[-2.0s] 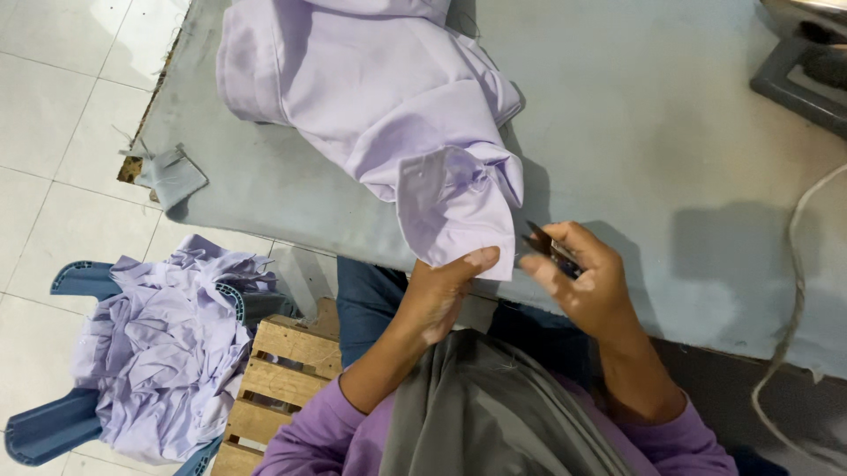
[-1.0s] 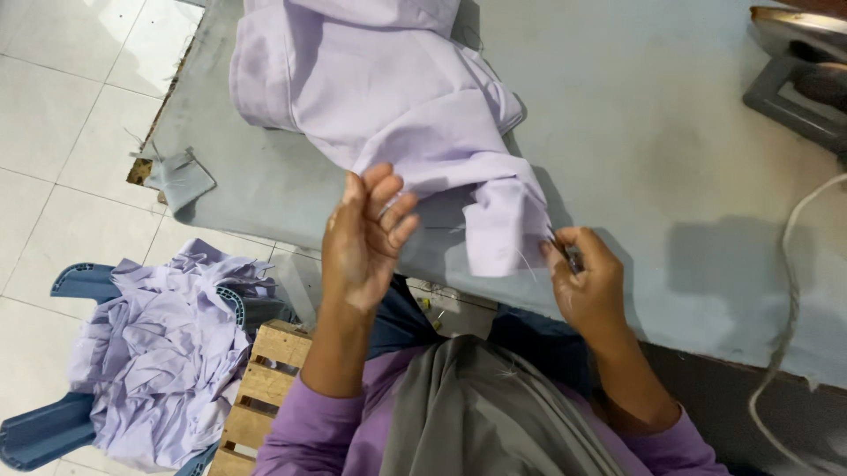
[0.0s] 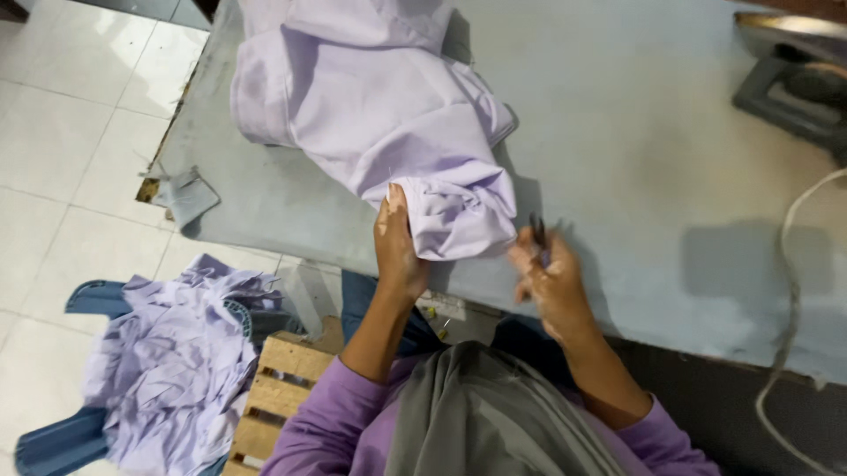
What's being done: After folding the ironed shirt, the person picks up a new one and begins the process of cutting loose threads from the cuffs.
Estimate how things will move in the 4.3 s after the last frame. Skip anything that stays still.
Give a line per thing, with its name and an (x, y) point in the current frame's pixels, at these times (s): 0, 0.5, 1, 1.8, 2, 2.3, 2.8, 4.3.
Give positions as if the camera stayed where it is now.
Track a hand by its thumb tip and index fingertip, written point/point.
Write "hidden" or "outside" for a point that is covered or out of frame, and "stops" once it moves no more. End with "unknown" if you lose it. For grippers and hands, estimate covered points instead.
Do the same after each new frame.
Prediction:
lavender long-sleeved shirt: (386, 112) (376, 112) (378, 113) (369, 110) stops
black thread snips: (540, 242) (526, 248) (573, 277) (536, 376) (555, 235) (531, 235) (523, 237) (566, 241)
left hand: (389, 194)/(415, 187) (467, 251)/(484, 268) (455, 236)/(479, 244) (485, 235)/(487, 235) (491, 233)/(495, 222) (500, 243)/(503, 233) (502, 239)/(505, 230) (474, 208)/(490, 205)
right hand: (518, 248)/(525, 240) (496, 236)/(500, 229) (526, 280)/(541, 279) (521, 414)/(496, 364) (557, 244)/(551, 210) (538, 243)/(525, 223) (532, 246)/(516, 228) (562, 254)/(569, 243)

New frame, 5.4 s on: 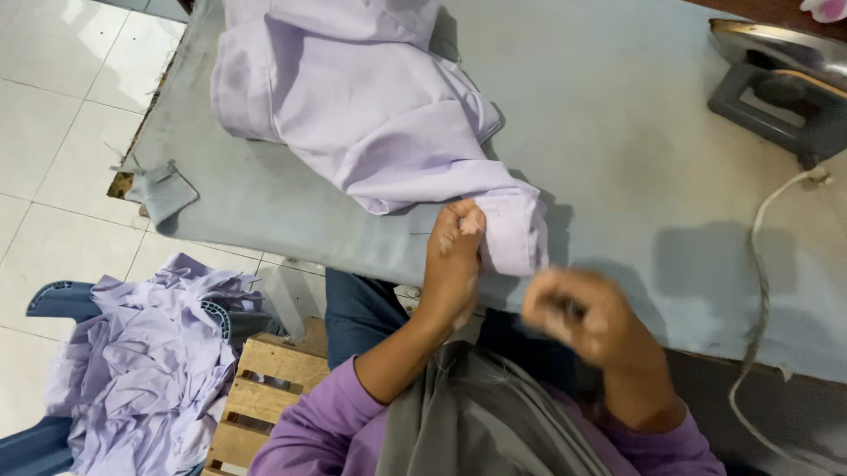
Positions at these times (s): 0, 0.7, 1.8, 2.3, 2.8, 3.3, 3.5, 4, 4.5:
black thread snips: (566, 308) (562, 253) (554, 255) (571, 256) (539, 283) (511, 216) (461, 285) (513, 272) (522, 229)
left hand: (471, 222)/(480, 222) (478, 223)/(484, 223) (514, 237)/(515, 231) (507, 234)/(511, 227) (475, 223)/(481, 215) (425, 200)/(432, 199) (374, 190)/(383, 192) (376, 193)/(387, 191) (416, 234)/(425, 215)
right hand: (528, 324)/(527, 328) (550, 259)/(558, 240) (531, 235)/(538, 238) (527, 250)/(543, 242) (493, 296)/(501, 287) (484, 218)/(487, 207) (455, 293)/(448, 276) (491, 280)/(480, 266) (487, 236)/(493, 246)

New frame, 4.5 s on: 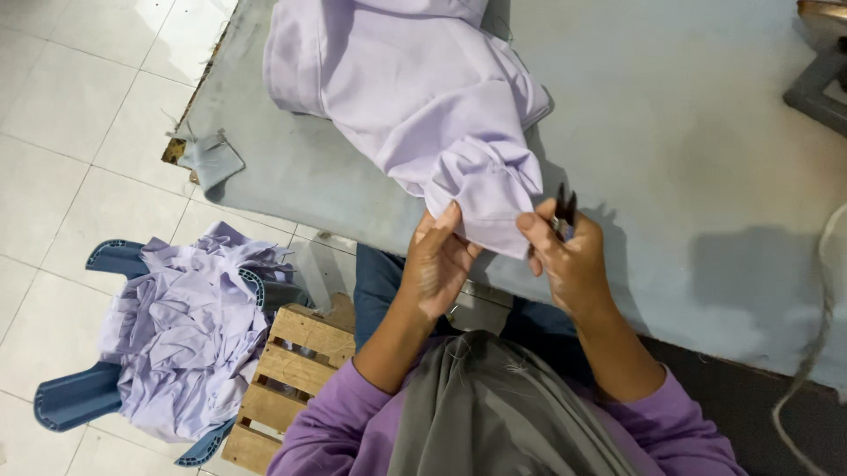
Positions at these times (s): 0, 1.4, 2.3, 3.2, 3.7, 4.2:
black thread snips: (564, 216) (573, 257) (538, 256) (642, 220) (598, 221) (549, 261)
left hand: (453, 214)/(463, 195) (546, 232)/(548, 231) (524, 226)/(520, 230) (377, 205)/(398, 213) (539, 246)/(523, 224) (506, 238)/(500, 236)
right hand: (526, 221)/(531, 231) (544, 252)/(544, 248) (548, 253)/(544, 283) (596, 233)/(586, 218) (560, 238)/(560, 244) (559, 261)/(526, 263)

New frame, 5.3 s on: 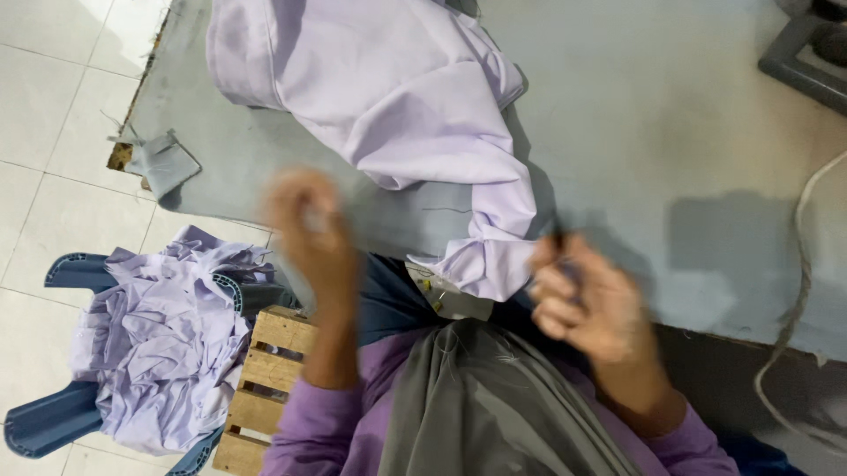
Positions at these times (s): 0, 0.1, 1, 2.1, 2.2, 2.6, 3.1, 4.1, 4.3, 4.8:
black thread snips: (562, 254) (637, 232) (629, 182) (607, 191) (578, 183) (563, 189) (570, 197) (578, 289) (571, 260) (545, 248)
left hand: (343, 201)/(307, 193) (276, 195)/(217, 187) (462, 232)/(459, 200) (449, 187)/(450, 165) (419, 168)/(418, 147) (405, 181)/(402, 156) (454, 242)/(462, 220) (488, 224)/(477, 217) (500, 231)/(487, 221) (483, 225)/(472, 216)
right hand: (579, 248)/(540, 254) (621, 241)/(592, 238) (592, 182)/(606, 172) (562, 195)/(572, 172) (544, 200)/(555, 173) (532, 196)/(535, 191) (541, 204)/(538, 211) (541, 284)/(528, 283) (534, 246)/(543, 244) (534, 265)/(541, 249)

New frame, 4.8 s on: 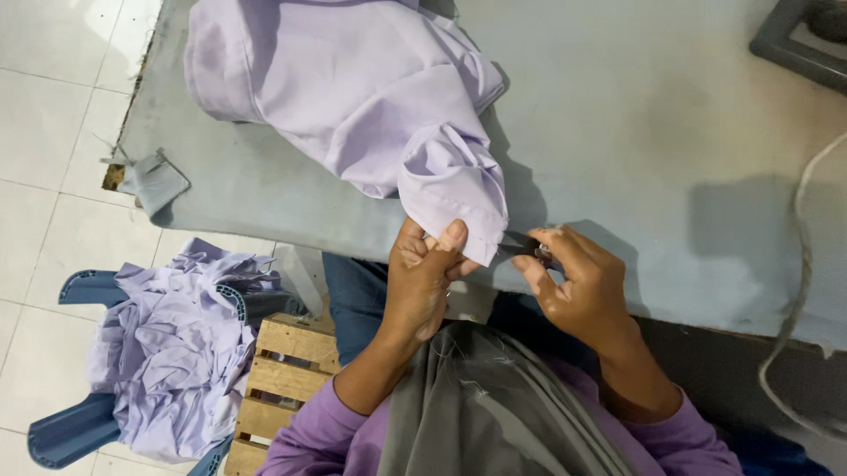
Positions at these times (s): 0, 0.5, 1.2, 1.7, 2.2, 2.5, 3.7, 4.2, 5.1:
black thread snips: (529, 247) (528, 256) (528, 260) (526, 270) (546, 307) (535, 307) (532, 243) (586, 273) (574, 259)
left hand: (463, 227)/(454, 218) (472, 232)/(461, 225) (475, 235)/(467, 223) (471, 238)/(464, 220) (466, 241)/(456, 214) (461, 233)/(454, 209) (465, 267)/(458, 256) (456, 264)/(451, 258) (433, 251)/(416, 253)
right hand: (519, 265)/(525, 249) (513, 263)/(519, 252) (503, 259)/(511, 246) (499, 263)/(500, 264) (505, 303)/(514, 320) (485, 315)/(490, 326) (526, 254)/(522, 234) (540, 282)/(545, 282) (549, 250)/(564, 259)

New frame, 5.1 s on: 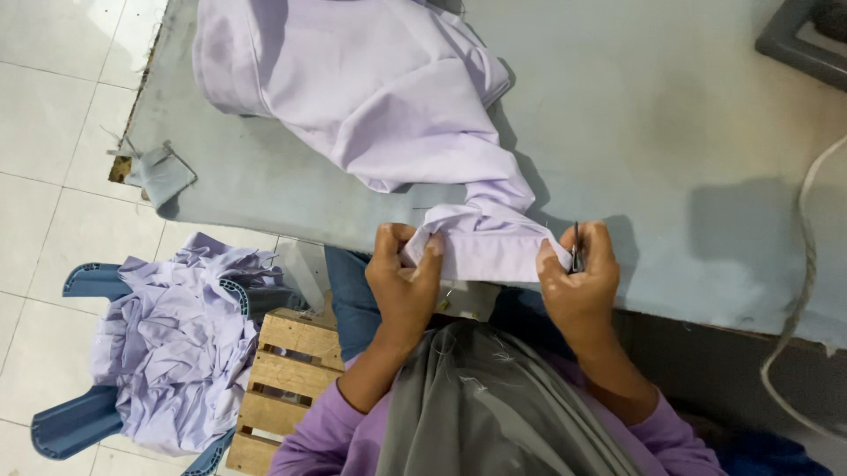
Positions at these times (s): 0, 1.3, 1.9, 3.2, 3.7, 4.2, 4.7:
lavender long-sleeved shirt: (371, 90) (372, 101) (371, 104) (375, 123) (389, 129) stops
black thread snips: (576, 251) (543, 280) (560, 263) (538, 284) (563, 308) (569, 307) (550, 297)
left hand: (436, 242)/(418, 244) (489, 296)/(483, 294) (496, 284)/(490, 265) (497, 301)/(506, 278) (516, 307)/(520, 293) (520, 300)/(524, 288) (505, 289)/(516, 281)
right hand: (551, 243)/(567, 251) (510, 282)/(508, 283) (524, 265)/(527, 250) (537, 295)/(535, 284) (523, 293)/(529, 289) (535, 287)/(542, 293) (537, 306)/(549, 293)

